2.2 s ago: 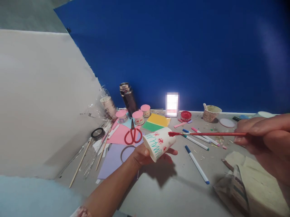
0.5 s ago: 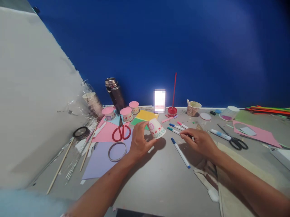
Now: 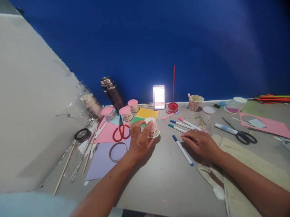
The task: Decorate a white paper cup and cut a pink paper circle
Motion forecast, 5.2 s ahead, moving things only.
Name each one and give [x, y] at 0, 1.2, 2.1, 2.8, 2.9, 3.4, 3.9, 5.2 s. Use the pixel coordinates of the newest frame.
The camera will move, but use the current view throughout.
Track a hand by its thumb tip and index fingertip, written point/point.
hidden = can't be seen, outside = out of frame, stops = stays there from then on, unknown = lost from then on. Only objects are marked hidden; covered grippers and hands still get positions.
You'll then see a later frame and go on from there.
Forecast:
decorated white paper cup: [152, 128] [161, 133] [160, 138] stops
metal bangle ring: [118, 152] [118, 152] [118, 152] [119, 152] [119, 152] [120, 152] [123, 153] [135, 153]
left hand: [150, 134]/[153, 122] [158, 145]/[159, 125] [145, 134]/[149, 125] [144, 136]/[145, 128] [135, 146]/[136, 132] [120, 157]/[119, 141] [121, 161]/[122, 147] [134, 160]/[132, 144]
right hand: [183, 137]/[181, 140] [182, 138]/[180, 141] [199, 122]/[197, 124] [196, 126]/[196, 126] [197, 125]/[196, 126] [196, 126]/[195, 128] [195, 127]/[195, 128] [197, 128]/[196, 130]

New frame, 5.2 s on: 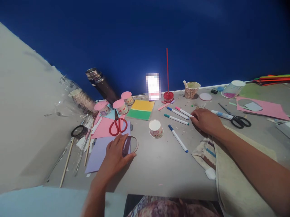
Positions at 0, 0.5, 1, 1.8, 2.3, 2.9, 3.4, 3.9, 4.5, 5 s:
folded pink paper stack: [104, 128] [104, 128] [104, 128] [102, 128] [100, 126] [97, 127] stops
left hand: [132, 152]/[128, 136] [107, 137]/[108, 135] [112, 133]/[113, 134] [102, 132]/[102, 134] [102, 129]/[102, 132] [102, 133]/[106, 133] [102, 131]/[102, 134] [97, 135]/[97, 132] [97, 136]/[98, 136] [99, 136]/[99, 134]
right hand: [192, 117]/[192, 118] [191, 117]/[192, 119] [192, 113]/[191, 113] [131, 155]/[129, 157] unknown

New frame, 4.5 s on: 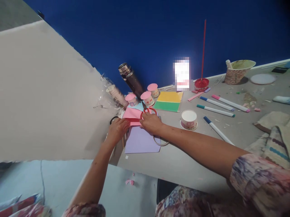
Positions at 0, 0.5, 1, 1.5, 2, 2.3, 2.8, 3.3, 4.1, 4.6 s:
left hand: [129, 124]/[130, 124] [131, 125]/[130, 123] [132, 124]/[130, 122] [127, 122]/[126, 124] [133, 127]/[135, 124] [133, 126]/[136, 126] [134, 125]/[135, 125] [134, 127]/[135, 128] [134, 131]/[136, 131] [132, 131]/[134, 132]
right hand: [140, 127]/[142, 123] [140, 127]/[142, 122] [140, 127]/[142, 122] [140, 126]/[138, 123] [143, 123]/[141, 123] [143, 124]/[141, 123] [142, 122]/[140, 122] stops

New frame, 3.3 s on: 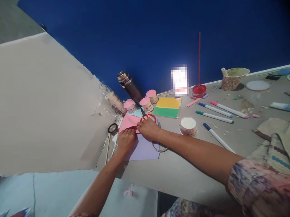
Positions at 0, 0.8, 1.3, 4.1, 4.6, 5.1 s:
decorated white paper cup: [188, 127] [188, 127] [188, 127] [188, 127] [214, 93] [233, 91]
large pink paper sheet: [135, 131] [136, 133] [135, 133] hidden hidden [169, 110]
right hand: [141, 129]/[140, 129] [141, 127]/[140, 127] [141, 127]/[141, 128] [185, 126]/[192, 123] [211, 89]/[222, 86] [235, 75]/[242, 75]

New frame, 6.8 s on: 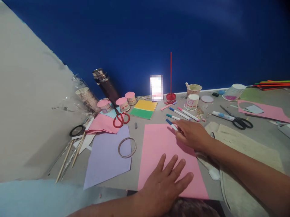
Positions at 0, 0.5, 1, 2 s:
metal bangle ring: [127, 148] [127, 148] [127, 148] [133, 141]
white marker with dark blue cap: [176, 129] [180, 122] [164, 126] [165, 129]
left hand: [177, 192]/[191, 175] [194, 206]/[203, 175] [190, 186]/[195, 166] [136, 145]/[131, 129]
right hand: [177, 131]/[173, 127] [181, 125]/[176, 119] [168, 132]/[164, 128] [171, 134]/[169, 135]

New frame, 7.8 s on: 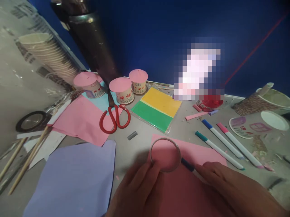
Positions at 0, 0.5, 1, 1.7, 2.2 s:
metal bangle ring: [165, 155] [163, 155] [164, 153] [176, 170] [180, 171]
white marker with dark blue cap: [197, 172] [195, 173] [207, 167] [229, 182] [217, 205]
left hand: [155, 185]/[164, 174] [144, 186]/[156, 163] [148, 187]/[162, 175] [175, 185]/[183, 182] [193, 193]/[191, 188]
right hand: [208, 181]/[192, 173] [201, 184]/[184, 171] [210, 173]/[197, 159] [230, 185]/[210, 170] outside/[206, 203]

